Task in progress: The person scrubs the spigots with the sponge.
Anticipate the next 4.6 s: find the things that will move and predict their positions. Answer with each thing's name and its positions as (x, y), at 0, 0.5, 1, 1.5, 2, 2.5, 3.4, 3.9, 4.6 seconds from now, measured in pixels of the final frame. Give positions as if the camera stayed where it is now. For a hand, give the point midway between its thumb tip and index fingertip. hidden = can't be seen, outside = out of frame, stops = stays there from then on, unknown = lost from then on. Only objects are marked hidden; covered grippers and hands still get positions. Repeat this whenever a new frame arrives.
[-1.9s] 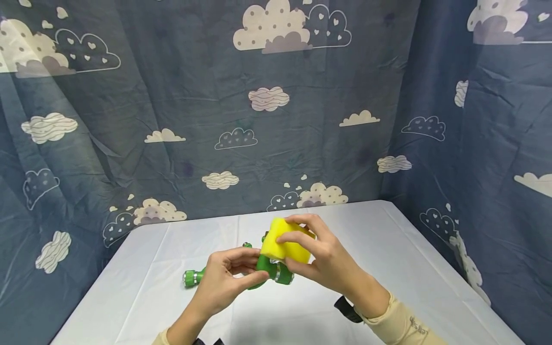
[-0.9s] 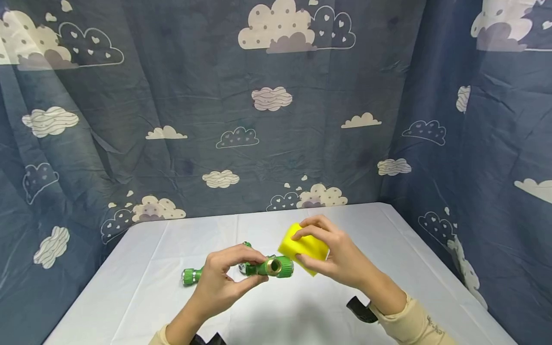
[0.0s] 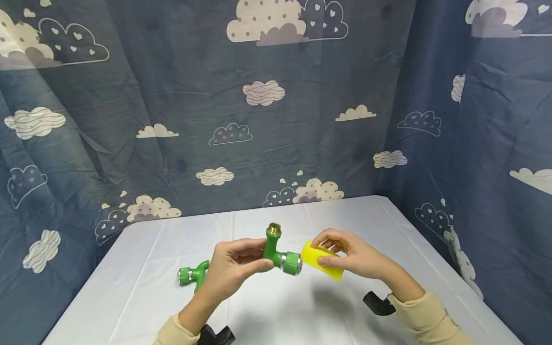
yellow sponge: (323, 261) (352, 242) (350, 240) (348, 241) (346, 241) (345, 238) (346, 238) (347, 239) (311, 252)
green spigot with brass thread: (276, 255) (305, 258) (312, 263) (314, 266) stops
green spigot with chrome nozzle: (248, 255) (248, 255) (248, 255) (248, 255) (248, 255) (248, 255) (248, 255) (249, 255) (263, 237)
left hand: (280, 253) (310, 251) (317, 258) (319, 263) (316, 259) (285, 235) (255, 251) (255, 257) (258, 238)
right hand: (322, 253) (352, 234) (350, 231) (349, 230) (348, 230) (346, 229) (348, 228) (348, 229) (313, 249)

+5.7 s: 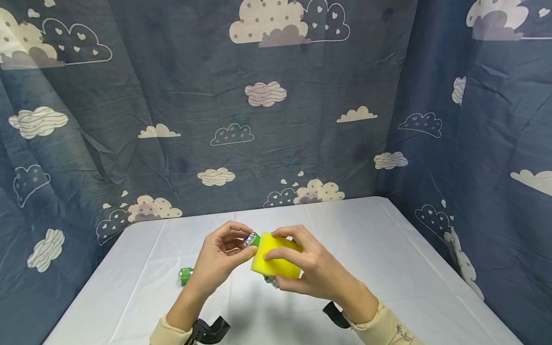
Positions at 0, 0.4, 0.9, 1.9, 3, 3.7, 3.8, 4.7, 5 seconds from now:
yellow sponge: (277, 256) (281, 244) (280, 244) (277, 249) (280, 265) (273, 248) (278, 243) (295, 227) (307, 219)
green spigot with chrome nozzle: (257, 248) (257, 260) (256, 261) (256, 261) (270, 237) (268, 219) (268, 219) (268, 250) (264, 249)
right hand: (281, 264) (284, 249) (284, 248) (279, 258) (285, 243) (280, 253) (281, 250) (299, 230) (309, 220)

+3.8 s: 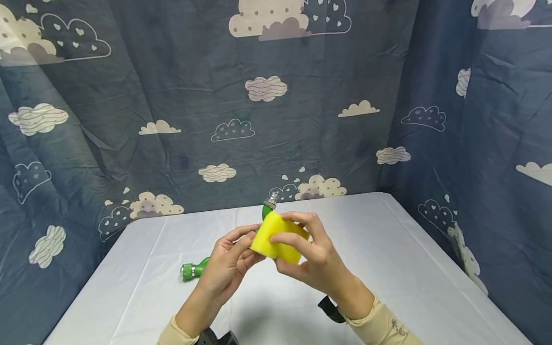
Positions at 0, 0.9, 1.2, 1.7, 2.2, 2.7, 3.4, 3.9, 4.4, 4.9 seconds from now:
yellow sponge: (279, 238) (296, 222) (309, 214) (276, 246) (300, 219) (278, 243) (297, 220) (279, 242) (301, 217) (276, 244)
green spigot with chrome nozzle: (268, 212) (266, 241) (263, 240) (258, 248) (265, 259) (256, 248) (257, 246) (250, 255) (250, 252) (248, 234)
left hand: (268, 229) (262, 237) (255, 235) (260, 234) (263, 243) (255, 232) (253, 231) (252, 233) (249, 231) (239, 220)
right hand: (283, 245) (301, 225) (310, 215) (280, 254) (303, 224) (283, 250) (300, 227) (284, 250) (304, 224) (280, 254)

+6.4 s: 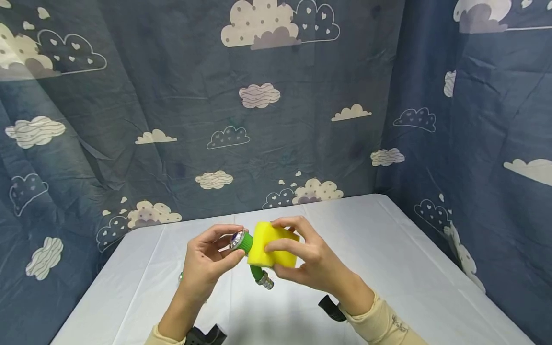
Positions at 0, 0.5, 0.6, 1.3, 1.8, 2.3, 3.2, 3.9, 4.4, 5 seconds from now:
yellow sponge: (273, 245) (292, 221) (290, 224) (272, 258) (267, 253) (267, 244) (272, 242) (272, 244) (283, 233) (286, 229)
green spigot with chrome nozzle: (249, 252) (247, 265) (251, 269) (256, 233) (245, 224) (243, 225) (243, 237) (236, 234) (227, 230) (246, 246)
left hand: (252, 239) (241, 243) (241, 244) (249, 242) (256, 233) (255, 234) (253, 234) (249, 232) (240, 231) (256, 246)
right hand: (278, 254) (296, 225) (296, 222) (278, 233) (274, 245) (275, 248) (278, 250) (277, 250) (288, 239) (292, 229)

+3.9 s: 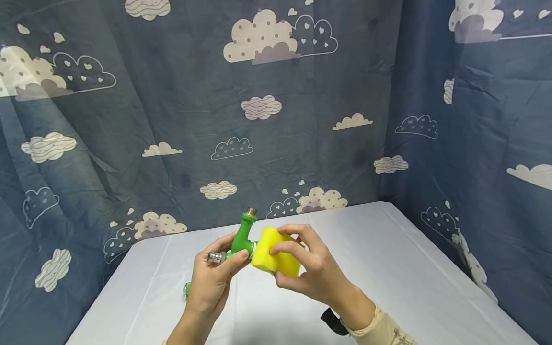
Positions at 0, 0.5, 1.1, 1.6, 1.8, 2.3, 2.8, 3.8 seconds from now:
yellow sponge: (276, 252) (287, 241) (290, 237) (291, 260) (294, 256) (277, 254) (289, 238) (285, 257)
green spigot with chrome nozzle: (241, 242) (232, 238) (251, 254) (252, 255) (248, 250) (246, 249) (263, 275) (265, 276)
left hand: (254, 241) (244, 240) (260, 254) (261, 254) (258, 249) (259, 249) (269, 273) (275, 280)
right hand: (282, 259) (292, 247) (296, 237) (289, 236) (294, 233) (282, 260) (291, 247) (288, 248)

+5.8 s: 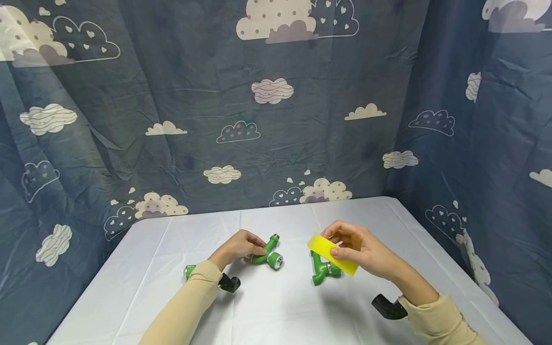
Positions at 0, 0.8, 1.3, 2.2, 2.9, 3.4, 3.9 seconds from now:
yellow sponge: (333, 254) (334, 252) (331, 254) (330, 258) (330, 257) (326, 252) (304, 259)
green spigot with brass thread: (190, 272) (190, 272) (190, 272) (190, 272) (203, 268) (224, 248) (266, 261)
left hand: (274, 248) (272, 237) (227, 226) (206, 267) (208, 264) (227, 243) (264, 252)
right hand: (332, 243) (332, 239) (329, 241) (326, 246) (328, 244) (324, 240) (305, 263)

